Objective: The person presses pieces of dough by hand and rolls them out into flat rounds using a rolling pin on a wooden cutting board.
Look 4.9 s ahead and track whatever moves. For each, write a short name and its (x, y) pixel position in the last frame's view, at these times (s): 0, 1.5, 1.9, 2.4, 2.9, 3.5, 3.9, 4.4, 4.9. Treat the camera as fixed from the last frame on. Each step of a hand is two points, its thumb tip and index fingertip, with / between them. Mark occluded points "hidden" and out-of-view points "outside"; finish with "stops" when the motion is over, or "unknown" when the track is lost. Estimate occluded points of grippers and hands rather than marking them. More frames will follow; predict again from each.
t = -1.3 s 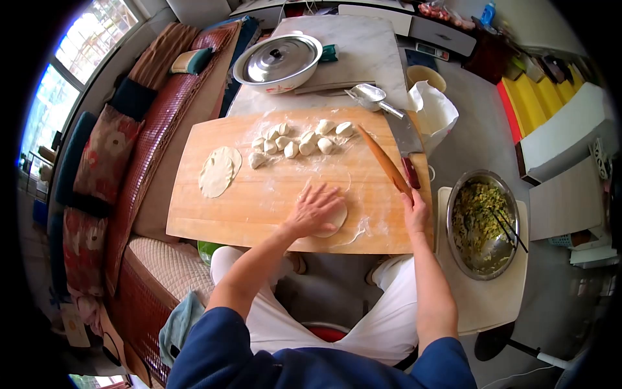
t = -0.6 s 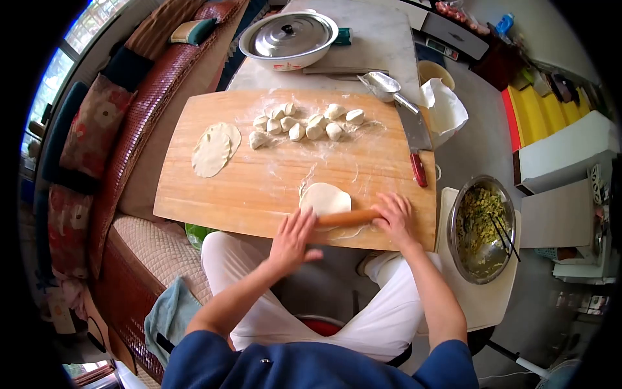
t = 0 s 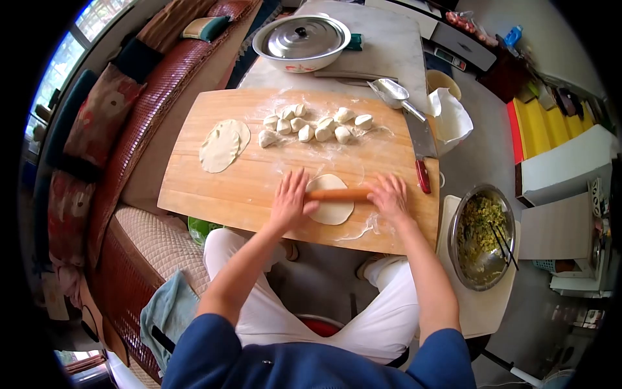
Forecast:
wooden rolling pin: (338, 195) (333, 178) (329, 180) (327, 177) (326, 172) (337, 181) (380, 175) (345, 205) (341, 197)
flat dough round: (328, 199) (328, 199) (328, 199) (328, 199) (328, 199) (328, 199) (325, 185) (322, 193) (322, 193)
left hand: (318, 206)/(305, 173) (301, 166)/(286, 146) (298, 167)/(282, 147) (298, 164)/(284, 142) (293, 157)/(277, 140) (311, 171)/(303, 150) (335, 178)/(314, 156) (319, 226)/(313, 192) (317, 211)/(310, 179)
right hand: (369, 198)/(367, 184) (363, 178)/(361, 167) (359, 182)/(359, 168) (358, 176)/(355, 164) (358, 171)/(356, 160) (367, 181)/(364, 169) (402, 206)/(407, 193) (373, 207)/(371, 193) (370, 200)/(368, 187)

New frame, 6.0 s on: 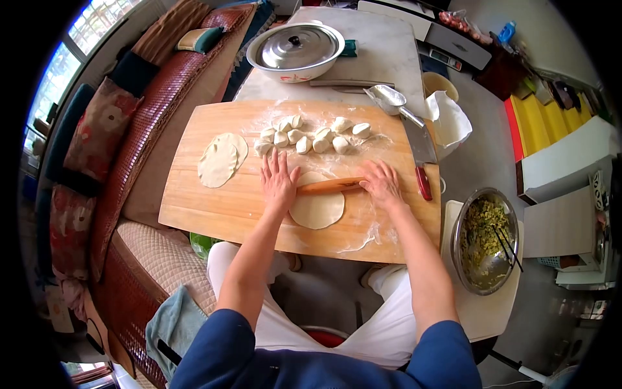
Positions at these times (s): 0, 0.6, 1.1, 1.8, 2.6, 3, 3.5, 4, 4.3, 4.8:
wooden rolling pin: (330, 186) (379, 178) (339, 191) (349, 219) (388, 172) (389, 171) (388, 172) (388, 172) (389, 170) (393, 169)
flat dough round: (317, 201) (330, 209) (326, 207) (326, 207) (342, 208) (329, 177) (278, 181) (283, 200) (345, 187) (351, 212)
left hand: (300, 171)/(284, 153) (347, 215)/(338, 184) (318, 204)/(304, 175) (326, 249)/(320, 211) (343, 198)/(340, 189) (315, 169)/(312, 170) (289, 191)/(286, 186) (287, 189)/(275, 175) (356, 183)/(337, 159) (343, 216)/(347, 186)
right hand: (360, 186)/(359, 172) (403, 207)/(410, 198) (370, 194)/(371, 183) (377, 214)/(376, 200) (405, 203)/(414, 194) (405, 203)/(415, 194) stops

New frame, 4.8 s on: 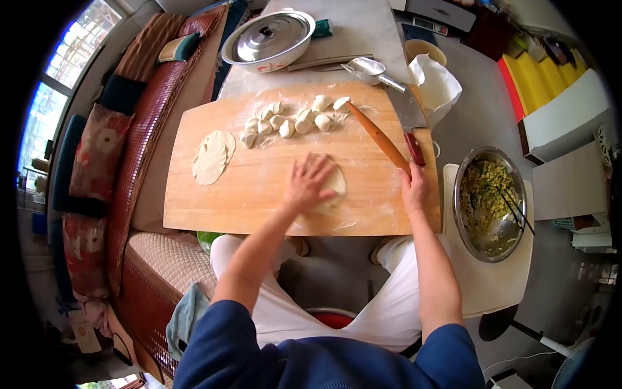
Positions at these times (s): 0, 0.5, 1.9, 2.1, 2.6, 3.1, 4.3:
wooden rolling pin: (379, 138) (377, 140) (324, 162) (339, 189) (341, 193) (343, 191) (332, 205)
flat dough round: (321, 184) (279, 172) stops
left hand: (334, 193)/(333, 162) (334, 219)/(339, 191) (296, 163)/(276, 142) (314, 208)/(301, 178) (318, 213)/(308, 183) (320, 216)/(315, 184) (309, 234)/(300, 200)
right hand: (399, 170)/(410, 163) (397, 169)/(408, 161) (356, 157)/(357, 148) (370, 186)/(369, 174) (372, 190)/(369, 176) (373, 191)/(368, 177) (366, 209)/(358, 193)

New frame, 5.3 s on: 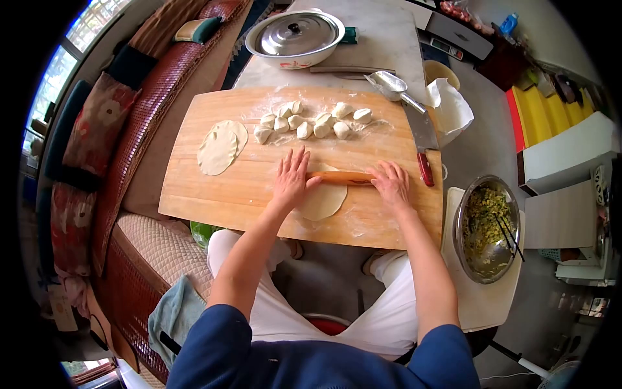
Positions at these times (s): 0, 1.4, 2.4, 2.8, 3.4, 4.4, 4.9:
wooden rolling pin: (341, 178) (356, 185) (348, 213) (380, 181) (345, 197) (388, 170) (343, 194)
flat dough round: (319, 193) (319, 187) (320, 190) (328, 198) (327, 194) (334, 197) (322, 193)
left hand: (319, 185)/(308, 155) (327, 203)/(316, 174) (317, 219)/(309, 189) (332, 209)/(335, 174) (321, 214)/(310, 183) (347, 207)/(341, 177) (317, 214)/(308, 182)
right hand: (373, 185)/(371, 173) (390, 209)/(391, 194) (384, 224)/(381, 209) (407, 211)/(411, 196) (377, 198)/(376, 185) (411, 202)/(418, 191) (374, 194)/(376, 182)

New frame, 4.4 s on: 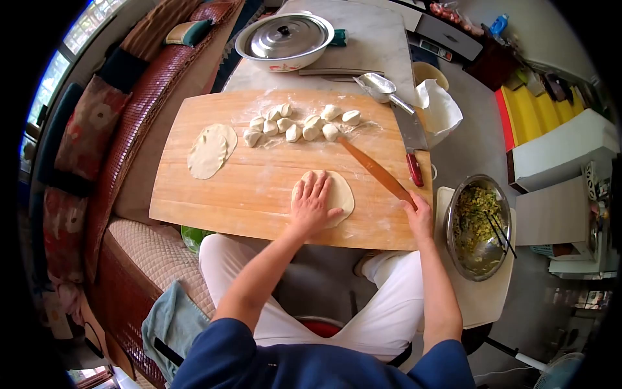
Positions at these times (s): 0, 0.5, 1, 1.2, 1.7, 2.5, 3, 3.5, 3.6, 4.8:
wooden rolling pin: (377, 171) (332, 196) (349, 212) (374, 174) (338, 194) (363, 167) (334, 181) (370, 157) stops
flat dough round: (324, 199) (312, 196) (312, 196) (313, 197) (306, 196) (313, 200) (310, 199) (310, 200) (310, 200) (209, 151)
left hand: (337, 209)/(331, 178) (307, 216)/(297, 184) (314, 228)/(305, 196) (327, 203)/(315, 176) (308, 229)/(299, 194) (321, 215)/(321, 185) (306, 184)/(292, 156) (297, 197)/(290, 190) (299, 191)/(293, 184) (235, 160)/(228, 141)
right hand: (401, 203)/(408, 191) (364, 195)/(366, 183) (386, 217)/(388, 203) (403, 203)/(408, 193) (369, 193)/(371, 182) (390, 194)/(395, 188) (364, 191)/(367, 176) (390, 188)/(399, 178) stops

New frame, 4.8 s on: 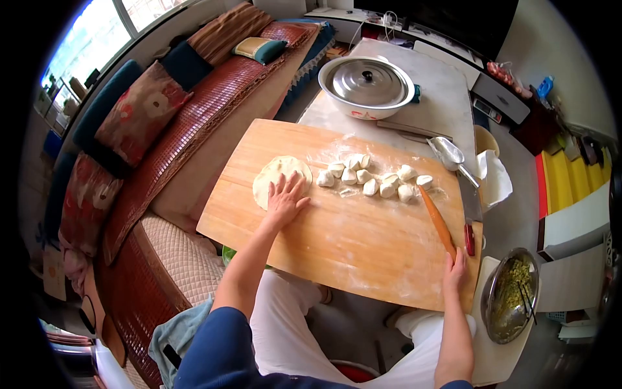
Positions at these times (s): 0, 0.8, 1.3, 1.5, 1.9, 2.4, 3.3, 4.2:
small dough piece: (326, 179) (381, 242) (379, 261) (372, 247) (384, 252) (391, 238) (401, 257) (404, 264)
left hand: (308, 200)/(303, 179) (380, 248)/(378, 240) (405, 263)/(405, 238) (385, 239)/(389, 222) (388, 246)/(382, 238) (410, 227)/(402, 209) (407, 234)/(406, 216) (419, 266)/(424, 247)

